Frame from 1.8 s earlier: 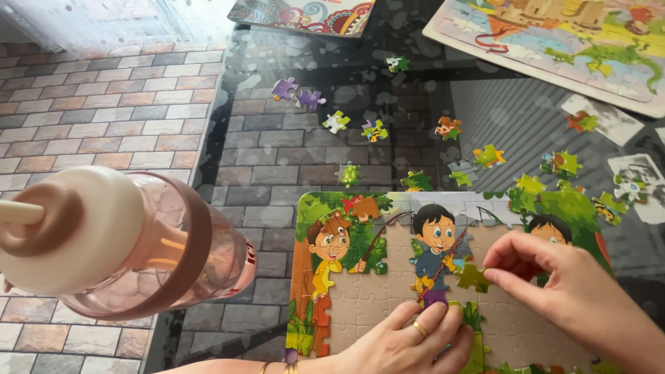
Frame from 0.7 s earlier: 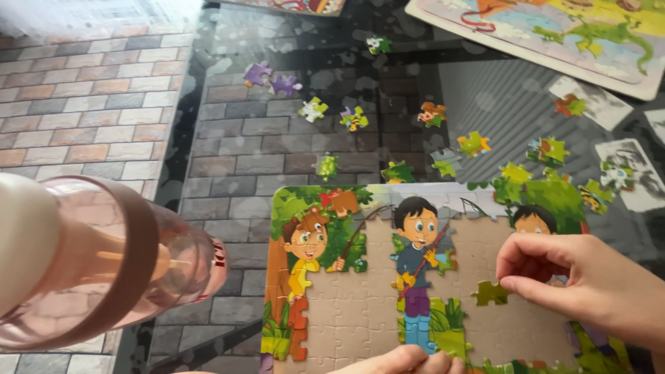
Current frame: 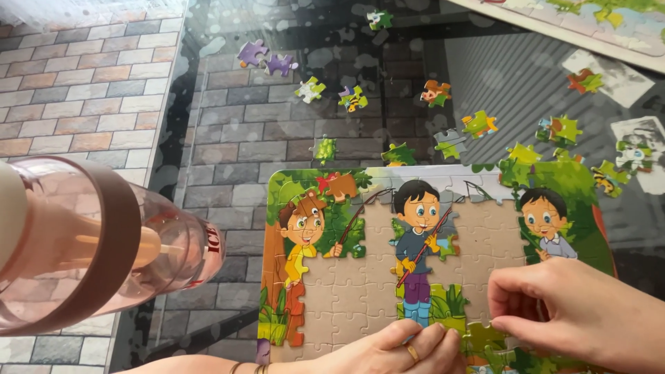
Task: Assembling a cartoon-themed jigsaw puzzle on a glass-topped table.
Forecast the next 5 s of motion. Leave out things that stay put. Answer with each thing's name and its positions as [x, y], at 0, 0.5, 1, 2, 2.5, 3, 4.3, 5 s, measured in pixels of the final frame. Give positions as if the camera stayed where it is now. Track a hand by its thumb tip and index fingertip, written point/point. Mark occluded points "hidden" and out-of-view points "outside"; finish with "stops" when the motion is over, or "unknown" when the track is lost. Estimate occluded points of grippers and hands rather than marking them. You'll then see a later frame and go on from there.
olive green puzzle piece: [484, 337] [483, 334] [488, 337] [443, 357] stops
dark green puzzle piece with orange edge: hidden hidden hidden [531, 361] [610, 350] [639, 316] [656, 324] [656, 324]
light green puzzle piece: hidden hidden hidden hidden hidden outside [539, 349] [541, 357]
left hand: [413, 353]/[451, 344] [410, 349]/[459, 355] [404, 350]/[453, 349] [412, 357]/[472, 366] [407, 342]/[462, 359] [409, 334]/[457, 354] [411, 324]/[425, 317] [417, 317]/[424, 309]
right hand: [496, 324]/[509, 321] [496, 326]/[505, 314] [506, 334]/[512, 324] outside/[540, 336] [644, 348]/[650, 341] outside [554, 358]/[546, 335] [585, 360]/[582, 331]

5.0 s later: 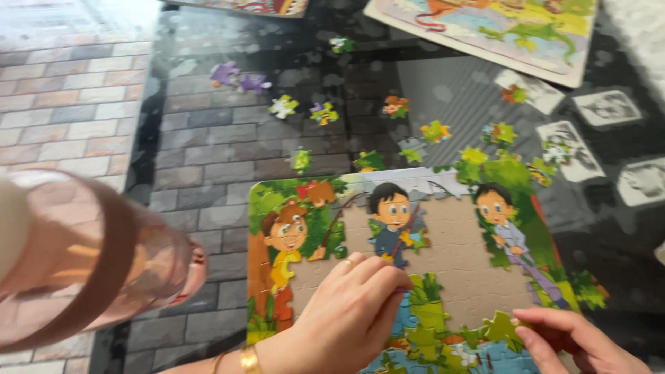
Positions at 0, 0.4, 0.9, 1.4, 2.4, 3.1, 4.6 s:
light green puzzle piece: [503, 328] [549, 310] [546, 299] [582, 292] [580, 292] [569, 289] [538, 278]
left hand: [398, 298]/[403, 290] [395, 306]/[405, 297] [397, 303]/[404, 290] [402, 317]/[410, 298] [400, 320]/[407, 314] [399, 320]/[406, 315] [404, 323]/[413, 315]
right hand: [537, 325]/[532, 301] [575, 319]/[576, 298] [568, 314]/[571, 287] [604, 303]/[609, 282] [606, 307]/[612, 283] [591, 308]/[600, 278] [559, 282]/[556, 269]

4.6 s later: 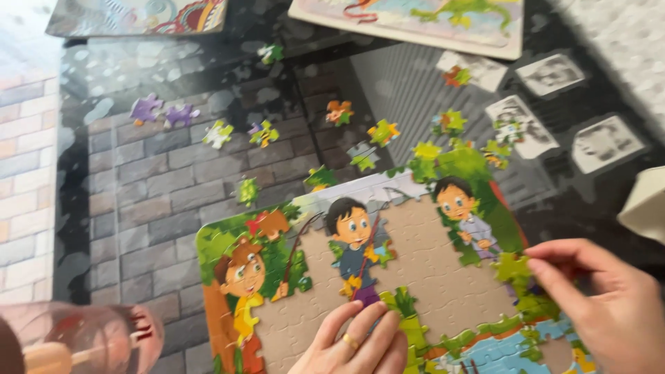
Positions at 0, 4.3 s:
left hand: [389, 347]/[397, 339] [409, 369]/[420, 358]
right hand: [534, 269]/[529, 256] [466, 317]/[452, 293]

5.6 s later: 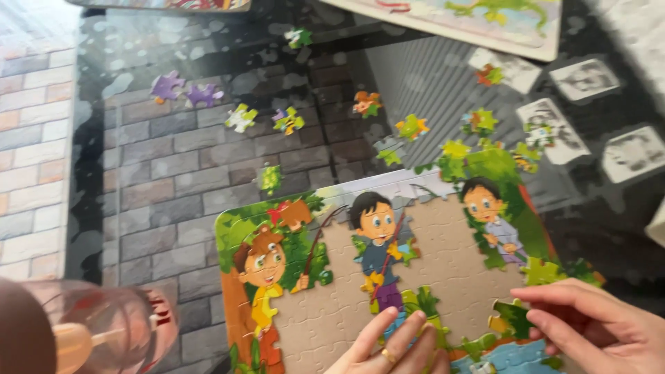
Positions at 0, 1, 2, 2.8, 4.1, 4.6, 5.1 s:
dark green and yellow puzzle piece: [512, 317] [556, 331] [560, 320] [601, 301] [611, 290] [580, 285] [562, 258]
left hand: [422, 356]/[432, 351] [417, 351]/[439, 348] [423, 358]/[432, 342] [440, 369]/[456, 341] [427, 364]/[450, 331] [426, 362]/[442, 322] [407, 343]/[424, 323]
right hand: [538, 318]/[525, 293] [574, 337]/[554, 306] [593, 341]/[584, 307] [620, 292]/[603, 278] [612, 265]/[608, 259] [610, 295]/[603, 263] [584, 263]/[583, 239]

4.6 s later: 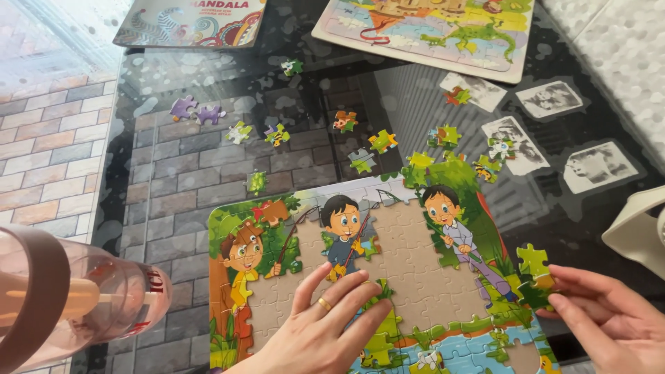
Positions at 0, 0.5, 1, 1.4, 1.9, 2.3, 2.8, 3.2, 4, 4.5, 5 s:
dark green and yellow puzzle piece: [537, 291] [542, 272] hidden hidden hidden hidden hidden hidden hidden hidden hidden
blue and dark green puzzle piece: [435, 137] [435, 137] [435, 137] [435, 137] [435, 147] [438, 149] [449, 126] [450, 166] [439, 267] [423, 273] [371, 287]
left hand: [364, 337]/[381, 303] [355, 322]/[370, 305] [358, 313]/[364, 296] [357, 291]/[361, 291] [358, 285]/[362, 289] [355, 289]/[357, 294] [348, 304]/[351, 287] [327, 295]/[332, 262] [322, 289]/[325, 262] [301, 277]/[314, 260] [337, 297]/[341, 283]
right hand: [563, 301]/[559, 270] [562, 278]/[562, 254] [495, 220]/[498, 216] [438, 150]/[437, 125] [445, 149]/[448, 135] [440, 162]/[446, 147] [449, 144]/[441, 120] [467, 168]/[455, 150] [466, 267]/[460, 251] [450, 269]/[448, 253] [409, 277]/[399, 256]

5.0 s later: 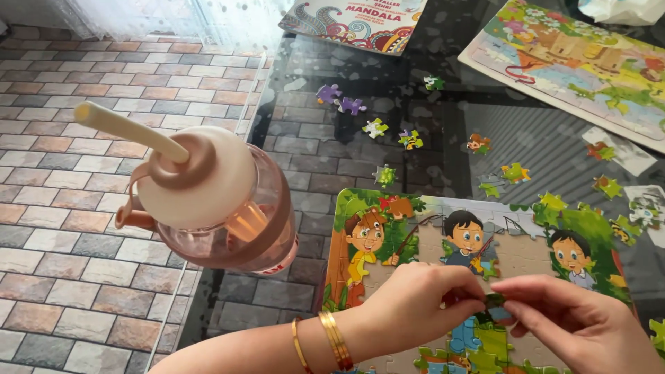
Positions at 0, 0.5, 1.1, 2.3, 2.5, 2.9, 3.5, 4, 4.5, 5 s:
blue and dark green puzzle piece: [497, 310] [487, 286] [489, 285] [517, 262] [568, 251] [633, 264] [605, 269] [590, 269] [569, 264] [510, 249]
left hand: [478, 308]/[479, 297] [472, 303]/[465, 311] [476, 296]/[480, 302] [443, 228]/[448, 216] [451, 244]/[454, 233] [445, 246]/[451, 234] [448, 252]/[452, 243] [455, 271]/[462, 258] [468, 304]/[472, 279] [476, 325]/[470, 280]
right hand: [519, 312]/[507, 289] [513, 303]/[509, 276] [516, 299]/[513, 282] [540, 264]/[538, 252] [594, 264]/[590, 251] [664, 276]/outside [636, 279]/[631, 264] [621, 284]/[619, 265] [604, 277]/[595, 261] [531, 260]/[524, 249]

